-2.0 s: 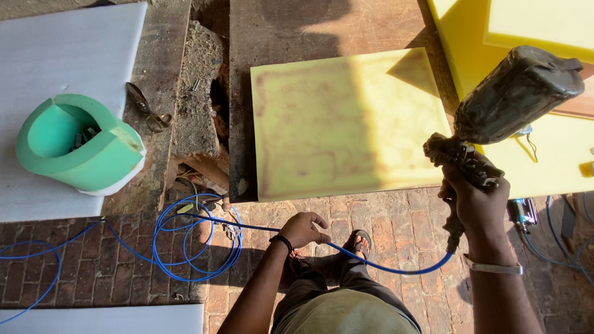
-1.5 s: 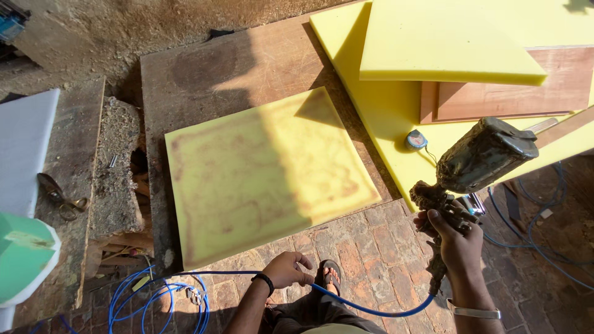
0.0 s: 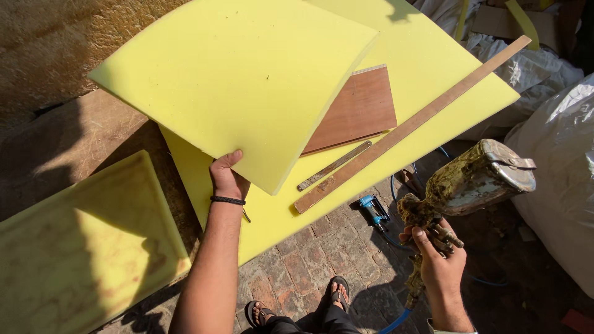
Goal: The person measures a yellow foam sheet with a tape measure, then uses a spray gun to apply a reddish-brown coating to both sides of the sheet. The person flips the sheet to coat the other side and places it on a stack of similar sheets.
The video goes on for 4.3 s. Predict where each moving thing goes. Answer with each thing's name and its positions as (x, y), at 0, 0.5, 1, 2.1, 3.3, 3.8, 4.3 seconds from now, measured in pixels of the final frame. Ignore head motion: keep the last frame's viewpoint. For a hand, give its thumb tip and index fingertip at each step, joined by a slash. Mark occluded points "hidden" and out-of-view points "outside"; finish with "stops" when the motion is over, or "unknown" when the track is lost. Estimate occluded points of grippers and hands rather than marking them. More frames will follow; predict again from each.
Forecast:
metal spray gun with cup: (445, 198) (427, 190) (405, 184) (502, 169) (336, 202) (308, 156) (295, 109)
blue air hose: (396, 322) (380, 325) (355, 329) (335, 276) (294, 310) (279, 291) (268, 272)
yellow foam sheet: (246, 79) (312, 133) stops
left hand: (241, 153)/(245, 139) (259, 202)/(249, 196) (337, 288)/(342, 286) (320, 274)/(313, 277) (278, 303)/(270, 298) (263, 292)/(256, 293) (252, 277)/(247, 280)
right hand: (418, 229)/(419, 218) (399, 222)/(403, 207) (383, 215)/(388, 202) (468, 194)/(474, 185) (335, 241)/(335, 224) (305, 194)/(310, 174) (289, 149)/(295, 130)

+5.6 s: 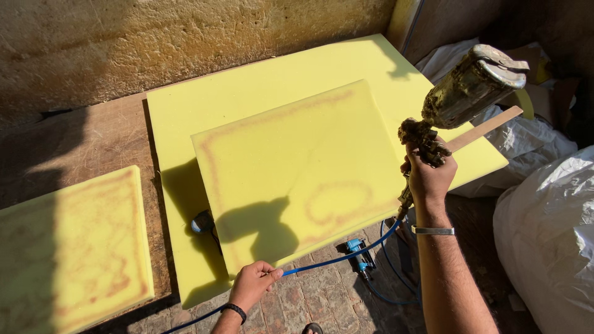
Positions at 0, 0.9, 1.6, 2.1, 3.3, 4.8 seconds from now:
metal spray gun with cup: (443, 116) (460, 209) (353, 150) (298, 159) (341, 168) (380, 183)
blue air hose: (297, 270) (311, 309) (276, 290) (255, 296) (263, 293) (279, 297)
left hand: (280, 273)/(275, 278) (295, 300)/(286, 299) (259, 287)/(249, 290) (238, 297)/(230, 299) (249, 295)/(239, 297) (267, 296)/(257, 296)
right hand: (410, 142)/(417, 134) (434, 234)/(434, 235) (338, 187)/(340, 177) (292, 198)/(296, 181) (327, 207)/(333, 190) (364, 213)/(374, 201)

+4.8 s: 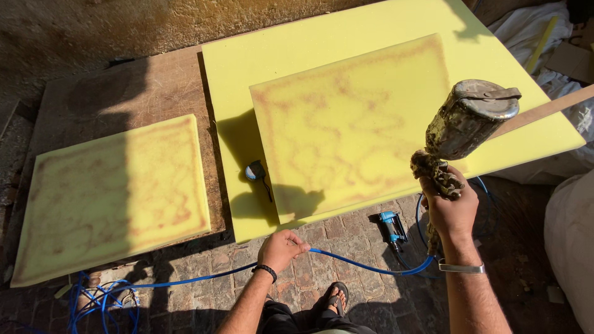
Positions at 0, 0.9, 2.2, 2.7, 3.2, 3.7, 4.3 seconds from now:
metal spray gun with cup: (445, 148) (505, 112) (521, 170) (544, 163) (463, 191) (390, 192) (383, 158)
blue air hose: (320, 251) (332, 238) (352, 259) (353, 257) (340, 266) (327, 273) (311, 263)
left hand: (309, 249)/(299, 248) (319, 237)/(309, 239) (341, 252)/(331, 251) (340, 251)/(331, 250) (330, 258)/(320, 252) (318, 267)/(309, 257) (299, 258)/(288, 254)
right hand: (423, 179)/(435, 168) (468, 143)/(481, 133) (490, 198)/(498, 192) (506, 187)/(516, 175) (441, 220)/(445, 207) (382, 224)/(382, 221) (370, 195)/(373, 179)

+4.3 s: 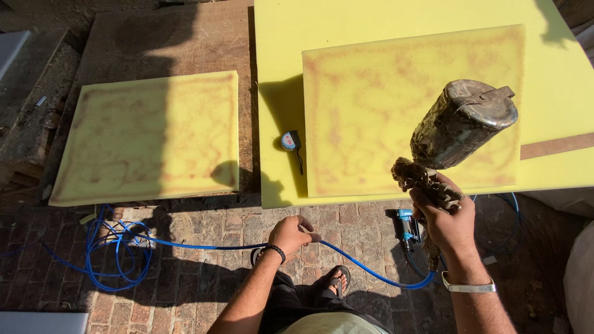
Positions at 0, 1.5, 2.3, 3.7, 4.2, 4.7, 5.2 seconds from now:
metal spray gun with cup: (436, 156) (469, 136) (489, 162) (569, 147) outside (588, 198) (541, 211)
blue air hose: (329, 246) (328, 236) (331, 240) (350, 230) (355, 232) (363, 246) (359, 255)
left hand: (320, 239)/(308, 232) (317, 231)/(306, 227) (322, 236)/(311, 230) (337, 224)/(328, 220) (344, 227)/(334, 223) (353, 237)/(344, 232) (350, 244)/(340, 236)
right hand: (413, 192)/(418, 176) (433, 172)/(441, 156) (450, 193)/(463, 177) (516, 172)/(527, 161) (547, 184)/(553, 178) (538, 214)/(540, 211) (499, 228)/(500, 223)

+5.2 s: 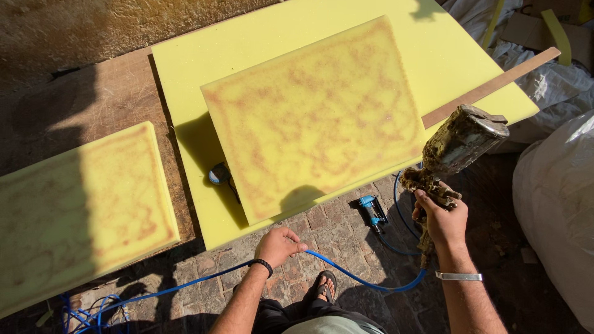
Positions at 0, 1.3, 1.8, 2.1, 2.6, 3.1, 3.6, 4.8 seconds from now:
metal spray gun with cup: (443, 165) (349, 179) (250, 176) (82, 198) outside outside outside hidden
blue air hose: (317, 255) (280, 284) (197, 291) outside outside outside outside hidden
left hand: (306, 248)/(296, 244) (268, 279)/(260, 269) (182, 292)/(175, 290) (101, 321)/(103, 321) (17, 302)/(6, 290) (7, 272)/(11, 277) (33, 279)/(33, 276) (226, 245)/(232, 240)
right hand: (417, 191)/(418, 186) (353, 206)/(355, 197) (254, 200)/(259, 182) (129, 210)/(131, 201) outside outside/(5, 265) (20, 299)/(41, 283) (235, 309)/(246, 298)

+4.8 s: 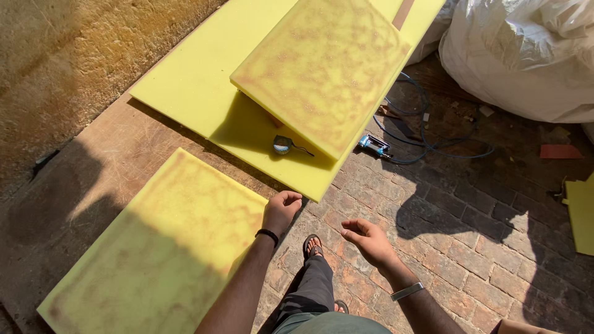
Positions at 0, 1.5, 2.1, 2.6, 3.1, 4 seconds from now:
yellow foam sheet: (323, 70) outside (316, 28) (289, 59) (276, 60) (165, 160)
left hand: (299, 201)/(299, 197) (249, 85)/(237, 85) (228, 135)/(219, 139) (228, 149)/(222, 148) (214, 159)/(210, 161) (103, 327)/(97, 331)
right hand: (345, 233)/(344, 226) outside/(342, 23) (239, 19)/(252, 47) (306, 43)/(304, 54) (355, 39)/(353, 42) (248, 88)/(250, 92)

